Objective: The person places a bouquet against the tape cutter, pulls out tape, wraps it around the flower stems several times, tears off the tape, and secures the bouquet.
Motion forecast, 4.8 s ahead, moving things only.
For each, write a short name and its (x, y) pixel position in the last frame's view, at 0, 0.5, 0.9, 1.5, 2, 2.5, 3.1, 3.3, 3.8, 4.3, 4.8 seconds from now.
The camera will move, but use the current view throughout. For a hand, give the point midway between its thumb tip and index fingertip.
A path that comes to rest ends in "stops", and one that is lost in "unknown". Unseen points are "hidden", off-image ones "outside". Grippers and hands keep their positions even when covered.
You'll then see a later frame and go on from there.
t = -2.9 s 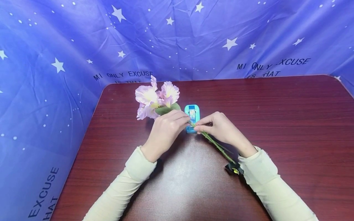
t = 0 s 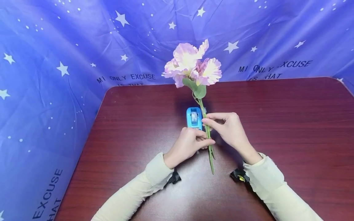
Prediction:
bouquet of pink-purple flowers: (201, 102) (210, 102) (214, 101) (222, 101) (227, 100) (235, 101) (245, 101) (248, 101) (254, 101) (261, 101) (266, 102)
left hand: (217, 144) (221, 145) (224, 145) (230, 145) (236, 145) (244, 146) (253, 145) (256, 145) (263, 146) (270, 145) (277, 146)
right hand: (209, 120) (215, 120) (219, 120) (226, 120) (230, 120) (239, 120) (248, 119) (251, 120) (258, 120) (265, 120) (271, 120)

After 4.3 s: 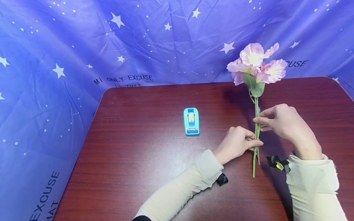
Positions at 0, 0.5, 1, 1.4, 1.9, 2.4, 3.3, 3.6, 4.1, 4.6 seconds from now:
bouquet of pink-purple flowers: (257, 101) (262, 102) (265, 103) (266, 104) (265, 106) (263, 108) (262, 110) stops
left hand: (266, 145) (273, 146) (277, 148) (280, 148) (282, 148) (280, 149) stops
right hand: (261, 120) (267, 120) (272, 121) (273, 122) (274, 124) (272, 125) (272, 127) stops

